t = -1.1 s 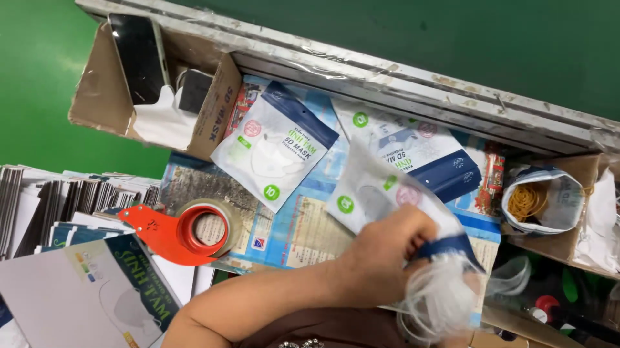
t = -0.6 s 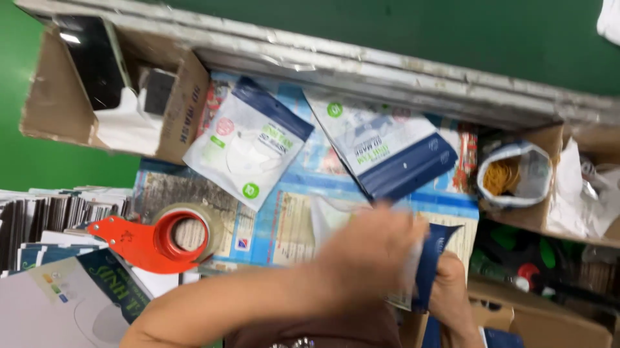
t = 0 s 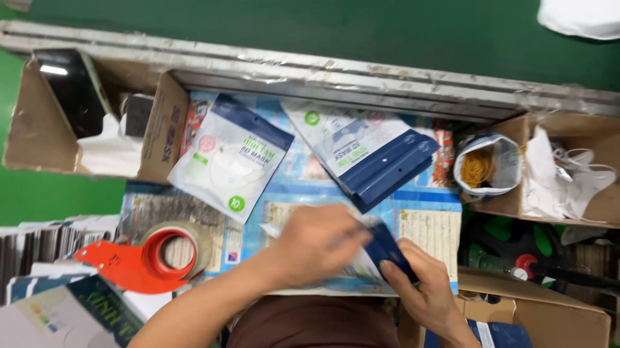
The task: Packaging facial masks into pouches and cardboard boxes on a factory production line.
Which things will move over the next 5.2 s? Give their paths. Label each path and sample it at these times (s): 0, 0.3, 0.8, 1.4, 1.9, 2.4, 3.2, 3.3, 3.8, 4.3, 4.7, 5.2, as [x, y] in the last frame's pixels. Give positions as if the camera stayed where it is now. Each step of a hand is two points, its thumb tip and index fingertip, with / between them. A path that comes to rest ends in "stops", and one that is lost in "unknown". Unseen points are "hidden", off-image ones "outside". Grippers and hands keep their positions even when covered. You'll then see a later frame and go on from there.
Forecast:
white and navy 5D mask pouch: [358, 256] [367, 253] [242, 157] [230, 154] stops
white and navy 5D mask pouch: [360, 151] [360, 151] [360, 151] [360, 151] [360, 151] [360, 151] [362, 144] [361, 145] [361, 147] [354, 167] [343, 220] [356, 265]
stack of white face masks: [579, 17] [579, 17] [579, 17] outside [336, 212] [337, 234] [447, 216] [437, 210] [438, 201] [431, 217] [384, 247] hidden
left hand: [370, 247]/[364, 243] [357, 219]/[355, 211] [231, 150]/[196, 106] [256, 167]/[239, 139] [340, 233]/[341, 202] [323, 260]/[331, 221] [364, 185]/[372, 166] [372, 169]/[374, 156] [374, 181]/[377, 172] [383, 223]/[385, 214] [376, 261]/[375, 240] [379, 265]/[378, 245]
right hand: [384, 262]/[385, 254] [401, 277]/[396, 267] [394, 168]/[419, 129] [478, 5]/outside [350, 247]/[364, 188] [350, 255]/[360, 217] [404, 223]/[397, 209] [405, 213]/[397, 201] [395, 208]/[397, 191] [388, 244]/[397, 219] [381, 248]/[377, 226] [384, 267]/[381, 259]

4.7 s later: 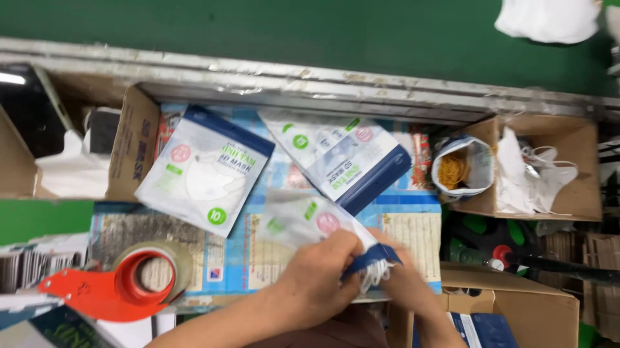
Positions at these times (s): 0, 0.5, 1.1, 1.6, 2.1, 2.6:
white and navy 5D mask pouch: [325, 232] [340, 278] [352, 279] [314, 232] [210, 172] [202, 181]
left hand: [360, 274]/[357, 253] [362, 280]/[360, 259] [354, 265]/[341, 266] [298, 222]/[270, 181] [211, 165]/[185, 138] outside
right hand: [364, 257]/[359, 235] [367, 277]/[365, 269] [379, 285]/[382, 267] [389, 229]/[374, 211] [306, 278]/[299, 263] [290, 280]/[282, 272]

